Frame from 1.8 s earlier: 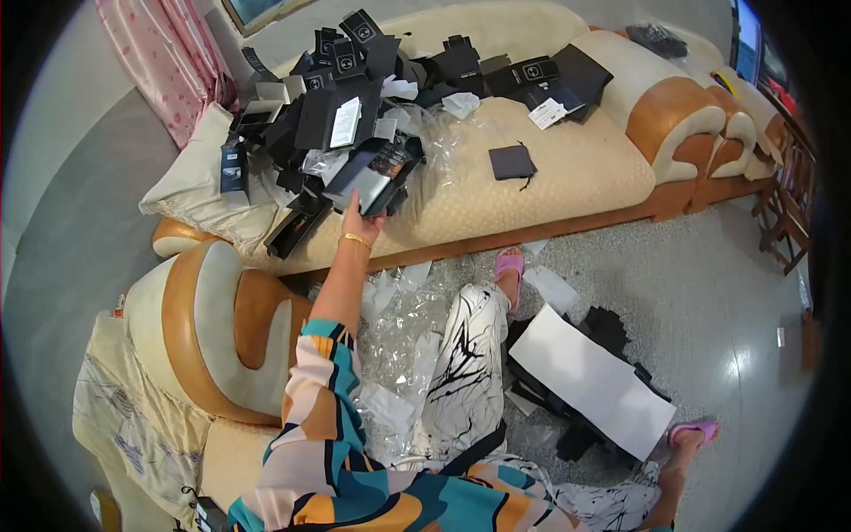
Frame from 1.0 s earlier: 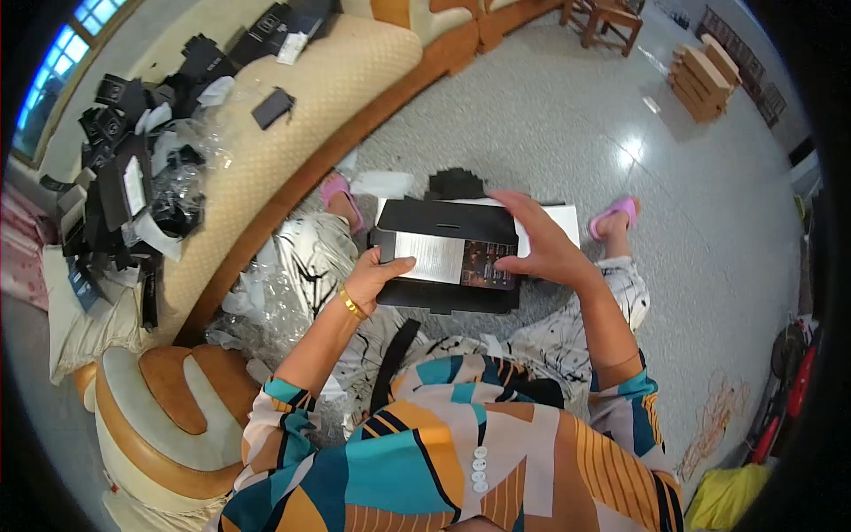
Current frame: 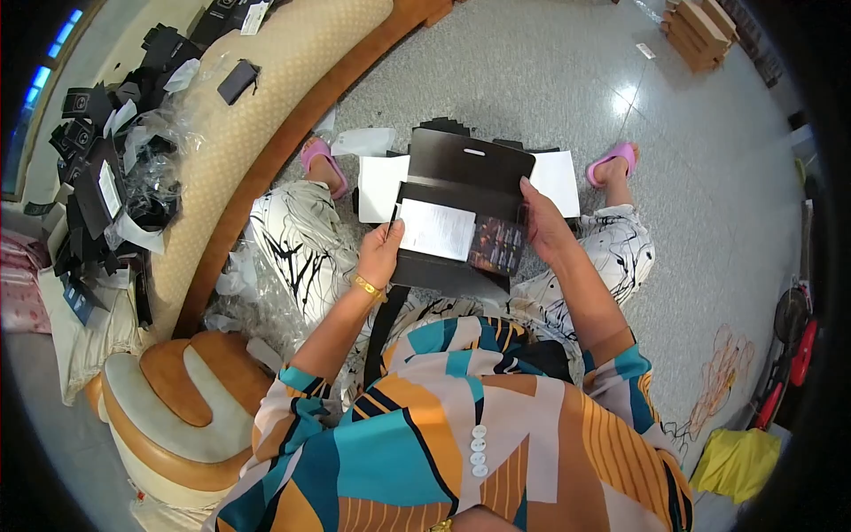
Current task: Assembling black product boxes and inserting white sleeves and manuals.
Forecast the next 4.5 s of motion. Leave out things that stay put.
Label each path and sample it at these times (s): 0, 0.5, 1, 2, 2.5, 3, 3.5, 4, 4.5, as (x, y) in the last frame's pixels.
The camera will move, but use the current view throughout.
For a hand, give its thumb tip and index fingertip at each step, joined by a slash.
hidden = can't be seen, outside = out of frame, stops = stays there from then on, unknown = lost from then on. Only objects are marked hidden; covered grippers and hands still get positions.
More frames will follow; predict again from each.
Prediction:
black cardboard folder with leaflet and picture card: (463, 215) (465, 222) (469, 239) (457, 225) (469, 199) (480, 203) (498, 201) stops
left hand: (402, 223)/(411, 234) (413, 224)/(422, 228) (429, 234)/(431, 238) (431, 231)/(424, 226) (434, 199)/(430, 193) (450, 197)/(433, 183) (487, 214)/(481, 171) (480, 225)/(481, 178) (480, 226)/(482, 179)
right hand: (521, 182)/(504, 188) (512, 212)/(505, 220) (519, 214)/(518, 224) (511, 219)/(512, 234) (511, 200)/(517, 207) (519, 205)/(525, 211) (536, 202)/(542, 208) (535, 207)/(547, 213) (526, 210)/(535, 205)

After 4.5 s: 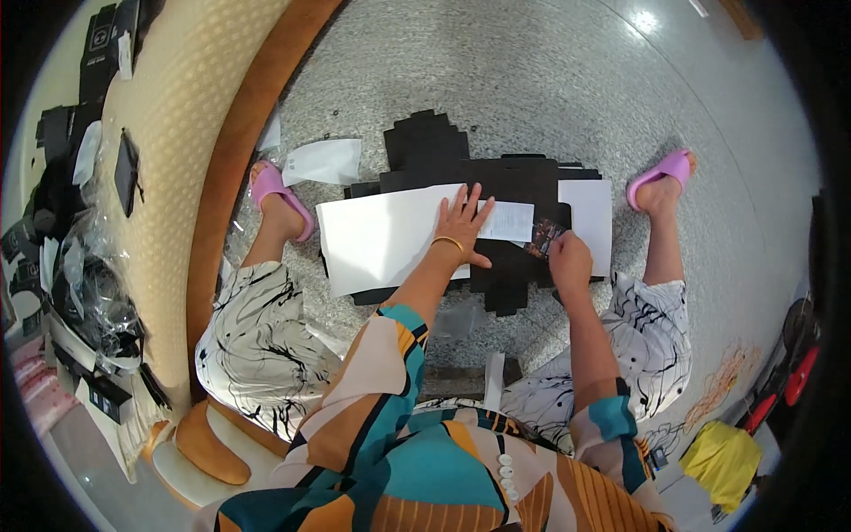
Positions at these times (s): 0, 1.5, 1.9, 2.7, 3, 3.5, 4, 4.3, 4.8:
long white cardboard sleeve: (412, 237) (443, 230) (445, 231) (448, 233) (448, 233) (457, 230) (457, 222) (456, 222) (461, 226)
left hand: (487, 267)/(491, 199) (436, 280)/(433, 216) unknown
right hand: (548, 247)/(561, 236) (515, 260)/(530, 210) (518, 257)/(532, 206) (517, 258)/(535, 198) (521, 256)/(534, 200) (597, 249)/(617, 235) (591, 242)/(602, 235) (595, 240)/(602, 225) (601, 241)/(604, 221)

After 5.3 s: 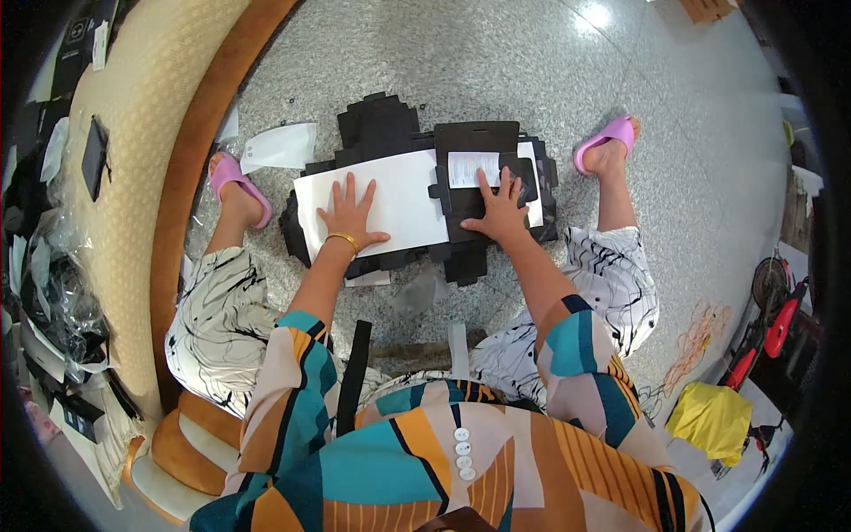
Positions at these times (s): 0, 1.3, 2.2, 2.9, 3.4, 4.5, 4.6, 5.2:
long white cardboard sleeve: (416, 198) (425, 165) stops
black cardboard folder with white label: hidden (40, 333) (37, 331) (340, 344) (355, 316) (339, 277) (344, 273) (379, 212)
white manual booklet: hidden (46, 328) (47, 328) (348, 369) (366, 313) (371, 261) (375, 256) (404, 209)
left hand: (386, 240)/(375, 183) (69, 268)/(84, 244) (64, 331)/(67, 326) (318, 360)/(319, 346) (338, 342)/(337, 328) (329, 309)/(327, 302) (334, 302)/(332, 296) (333, 231)/(333, 231)
right hand: (467, 225)/(483, 173) (559, 200)/(558, 186) (528, 232)/(526, 227) (353, 373)/(320, 341) (378, 307)/(370, 291) (405, 221)/(412, 197) (419, 222)/(429, 200) (429, 218)/(431, 208)

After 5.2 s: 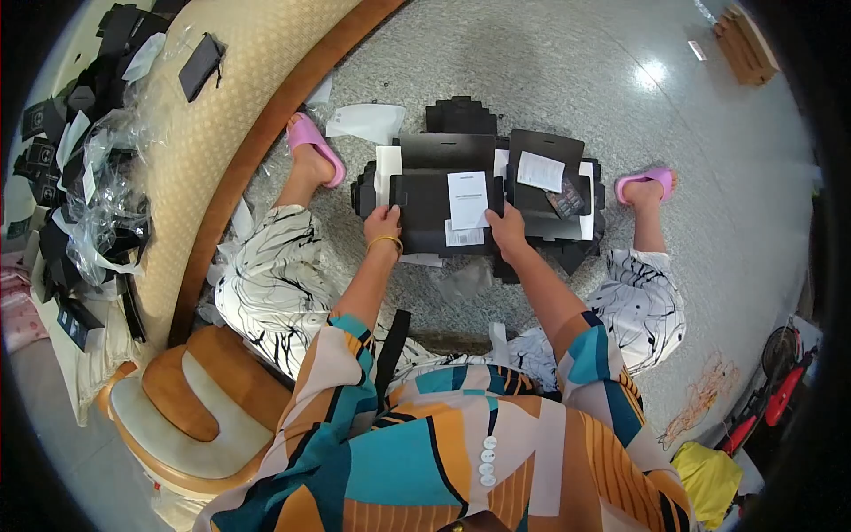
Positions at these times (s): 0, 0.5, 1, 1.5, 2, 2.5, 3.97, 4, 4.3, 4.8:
white manual booklet: (467, 199) (464, 195) (463, 192) (463, 192) (463, 192) (463, 192) (462, 197) (461, 198) (437, 217) (441, 211)
left hand: (397, 207)/(396, 208) (397, 207)/(390, 204) (412, 212)/(399, 181) (429, 234)/(425, 176) (424, 236)/(427, 174) (418, 220)/(414, 167) (395, 201)/(388, 202) (393, 196)/(387, 197) (395, 158)/(392, 157) (413, 152)/(408, 142)
right hand: (487, 213)/(489, 205) (489, 213)/(497, 202) (490, 220)/(497, 193) (478, 229)/(487, 185) unknown

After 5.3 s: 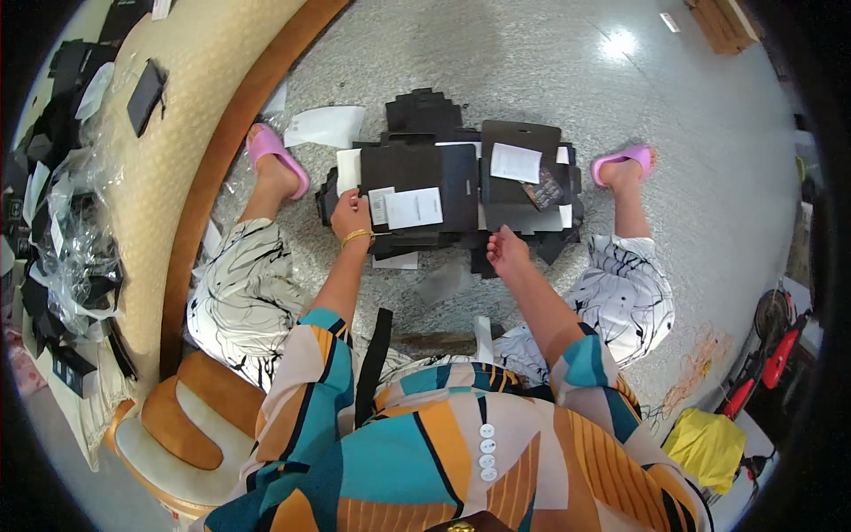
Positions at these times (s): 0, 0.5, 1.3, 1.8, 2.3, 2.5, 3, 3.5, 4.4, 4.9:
black cardboard folder with leaflet and picture card: (521, 174) (524, 174) (510, 186) (514, 189) (518, 186) (512, 183) (505, 184) (514, 186) stops
left hand: (362, 199)/(355, 192) (387, 216)/(383, 200) (389, 221)/(385, 200) (428, 220)/(428, 185) (451, 223)/(441, 175) (445, 225)/(442, 176) (448, 223)/(448, 172) (429, 186)/(414, 140) (84, 242)/(71, 291) (69, 249)/(69, 256)
right hand: (504, 225)/(495, 233) (510, 222)/(507, 226) (556, 211)/(558, 202) (559, 210)/(567, 203) (498, 220)/(505, 175) (495, 224)/(500, 175) (500, 224)/(503, 176) (563, 206)/(559, 173) (569, 239)/(568, 225) (555, 258)/(557, 250)

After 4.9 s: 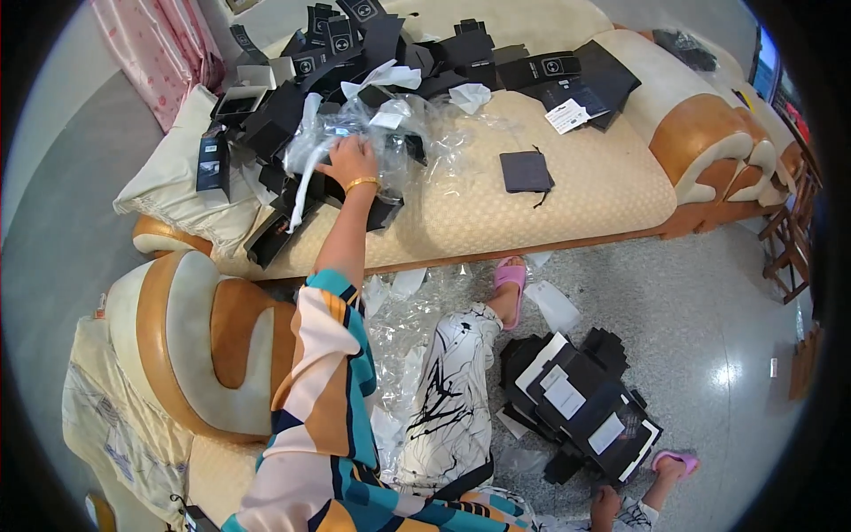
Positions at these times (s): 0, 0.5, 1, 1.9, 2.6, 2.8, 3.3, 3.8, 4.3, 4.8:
clear plastic bag with white paper: (316, 157) (372, 270) (376, 400) (376, 400) (376, 400) (376, 400) (376, 400) (376, 400) hidden hidden
small black cardboard piece: (384, 211) (384, 211) (384, 211) (373, 232) (390, 225) stops
black folded cardboard insert: hidden (335, 191) (335, 191) (335, 191) (333, 198) (340, 186) (341, 185) (363, 167) (599, 399) (623, 498)
left hand: (367, 146)/(358, 147) (368, 325)/(364, 320) (358, 302)/(350, 286) (355, 244)/(358, 250) (343, 197)/(348, 210) (355, 191)/(354, 205) (360, 204)/(328, 192) (353, 188)/(349, 182) (528, 377)/(532, 359) (527, 496)/(557, 456)
right hand: (598, 494)/(602, 490) (601, 484)/(601, 482) (593, 493)/(594, 490) (598, 489)/(598, 488) (593, 493)/(594, 490) (591, 494)/(591, 490) (587, 490)/(588, 488) (586, 486)/(588, 483) (614, 454)/(613, 437) (617, 473)/(629, 444)

